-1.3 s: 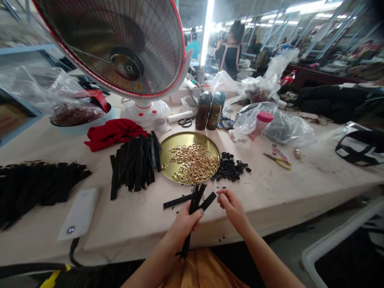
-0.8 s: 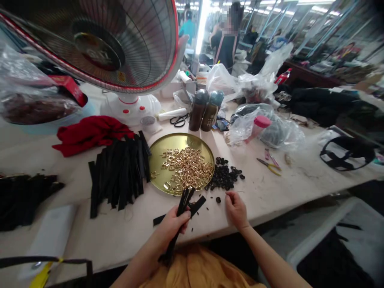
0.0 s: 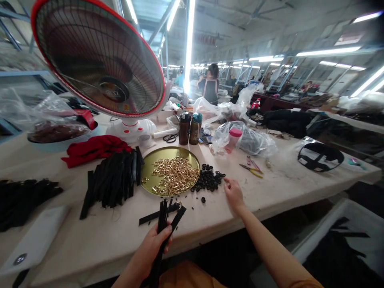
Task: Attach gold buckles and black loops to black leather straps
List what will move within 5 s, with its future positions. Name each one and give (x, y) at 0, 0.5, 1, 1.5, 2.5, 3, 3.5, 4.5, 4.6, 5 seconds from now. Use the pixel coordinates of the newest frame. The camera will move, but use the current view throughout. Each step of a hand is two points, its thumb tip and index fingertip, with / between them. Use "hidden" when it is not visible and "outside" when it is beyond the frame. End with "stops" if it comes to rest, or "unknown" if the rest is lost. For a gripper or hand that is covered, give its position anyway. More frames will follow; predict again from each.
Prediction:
bunch of black leather straps: (161, 226) (161, 223) (159, 221) (162, 221) (162, 217) (167, 218) (168, 220) (173, 221) (172, 222) (171, 219)
black leather strap: (171, 227) (171, 224) (169, 222) (172, 223) (168, 231) (175, 217) (173, 218) (180, 216) (180, 215) (180, 213)
small black loop: hidden hidden hidden hidden (208, 169) (183, 209) (180, 207) (184, 207) stops
left hand: (174, 225)/(172, 226) (173, 223)/(171, 224) (171, 219)/(170, 222) (172, 220)/(172, 222) (173, 219)/(173, 219) (174, 221)/(174, 221) (171, 222)/(172, 222) (176, 222)/(178, 226) (178, 224)/(178, 228) (176, 223)/(179, 219)
right hand: (226, 184)/(225, 179) (222, 188)/(219, 184) (210, 182)/(207, 177) (224, 183)/(221, 179) (206, 173)/(207, 171) (185, 207)/(181, 202) (184, 209)/(183, 203) (178, 220)/(180, 221) (181, 216)/(183, 218) (176, 213)/(177, 214)

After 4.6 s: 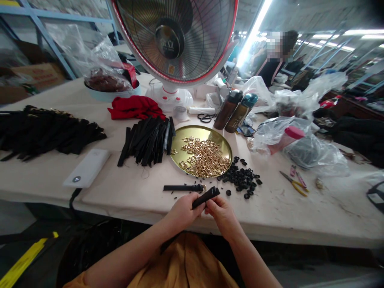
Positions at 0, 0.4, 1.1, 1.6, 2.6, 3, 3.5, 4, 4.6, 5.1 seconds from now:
bunch of black leather straps: (199, 201) (198, 198) (182, 185) (188, 183) (191, 187) (191, 190) (190, 199) (196, 194) (195, 197) (197, 198)
black leather strap: (207, 198) (208, 195) (177, 204) (181, 202) (194, 194) (198, 191) (199, 197) (209, 194) (208, 201) (208, 208)
small gold buckle: hidden hidden hidden (198, 183) (199, 199) (208, 192) (209, 192) hidden hidden hidden
left hand: (204, 205)/(203, 209) (203, 204)/(205, 200) (186, 193)/(188, 187) (193, 190)/(195, 184) (197, 198)/(197, 192) (196, 196)/(195, 197) (196, 205)/(197, 206) (204, 201)/(201, 204) (204, 205)/(200, 207) (207, 207)/(205, 203)
right hand: (209, 199)/(208, 201) (204, 194)/(203, 195) (206, 164)/(205, 167) (200, 182)/(203, 184) (195, 204)/(197, 196) (213, 190)/(215, 187) (212, 193)/(212, 190) (206, 198)/(205, 198) (205, 202)/(206, 205) (227, 197)/(224, 195)

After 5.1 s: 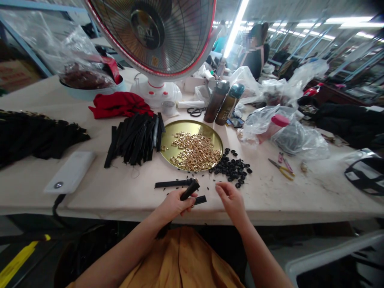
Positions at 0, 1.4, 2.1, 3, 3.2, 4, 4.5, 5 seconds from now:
bunch of black leather straps: (188, 192) (190, 191) (191, 196) (191, 193) (191, 192) (189, 199) (148, 183) (141, 175)
black leather strap: (199, 201) (200, 194) (198, 197) (202, 196) (203, 198) (197, 207) (186, 200) (186, 201)
left hand: (198, 200)/(196, 197) (194, 196)/(192, 198) (195, 199)/(196, 200) (195, 198)/(195, 194) (197, 200)/(195, 197) (195, 209)/(198, 209) (169, 179)/(167, 175) (185, 194)/(186, 191)
right hand: (217, 188)/(215, 187) (208, 192)/(207, 192) (205, 195)/(204, 193) (200, 196)/(199, 199) (208, 193)/(201, 199) (200, 202)/(197, 206) (206, 191)/(210, 195) (204, 191)/(208, 197)

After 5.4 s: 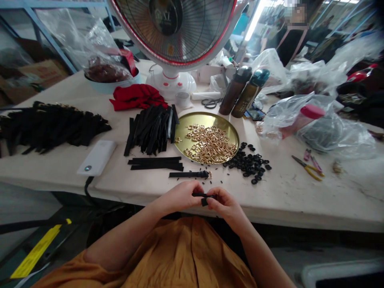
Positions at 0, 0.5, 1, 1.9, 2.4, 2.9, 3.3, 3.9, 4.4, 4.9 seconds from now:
black leather strap: (203, 197) (202, 196) (202, 198) (198, 206) (200, 208) (205, 214) (204, 220) (205, 218) (206, 224) (207, 227)
left hand: (207, 201)/(204, 197) (205, 202)/(206, 197) (202, 202)/(206, 191) (198, 212)/(204, 204) (202, 214)/(204, 209) (204, 217)/(203, 215) (201, 216)/(206, 218) (205, 221)/(206, 216) (207, 225)/(203, 225) (207, 228)/(202, 229)
right hand: (208, 200)/(209, 196) (210, 196)/(213, 197) (207, 201)/(208, 197) (209, 208)/(210, 209) (206, 213)/(209, 211) (209, 216)/(208, 219) (208, 217)/(210, 220) (208, 217)/(208, 218) (210, 224)/(210, 226) (212, 228)/(213, 228)

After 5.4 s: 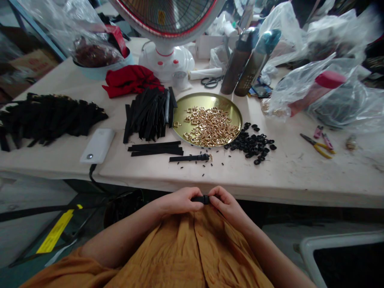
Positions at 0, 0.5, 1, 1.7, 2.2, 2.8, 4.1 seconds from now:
black leather strap: (201, 199) (202, 200) (205, 207) (206, 212) (205, 211) (204, 219) (197, 164)
left hand: (202, 207)/(201, 205) (205, 208)/(201, 209) (205, 205)/(202, 216) (205, 211)/(200, 221) (206, 215)/(204, 216) (204, 223)/(203, 223) (182, 148)/(179, 149)
right hand: (209, 198)/(211, 198) (210, 200)/(209, 200) (210, 206)/(210, 207) (209, 211)/(209, 215) (211, 210)/(206, 207) (209, 218)/(204, 206) (242, 152)/(240, 149)

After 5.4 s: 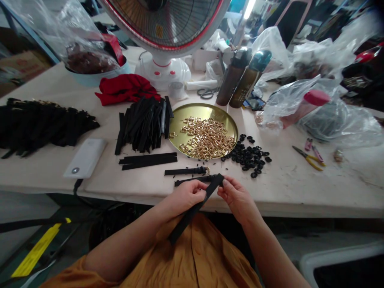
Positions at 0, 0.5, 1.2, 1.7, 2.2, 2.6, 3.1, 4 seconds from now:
black leather strap: (197, 207) (199, 217) (211, 197) (213, 204) (213, 194) (207, 199) (209, 198) (208, 209)
small black loop: (221, 178) (222, 185) (218, 194) (217, 194) (215, 194) (210, 196) (211, 197) (213, 210)
left hand: (208, 195)/(211, 192) (212, 203)/(215, 200) (212, 201)/(208, 209) (212, 205)/(210, 212) (214, 198)/(211, 205) (205, 204)/(206, 211) (206, 201)/(205, 209) (209, 211)/(213, 201)
right hand: (224, 181)/(222, 177) (226, 184)/(225, 180) (219, 195)/(219, 189) (215, 206)/(213, 201) (218, 194)/(215, 193) (214, 196)/(212, 194) (214, 197)/(212, 195) (214, 209)/(214, 212)

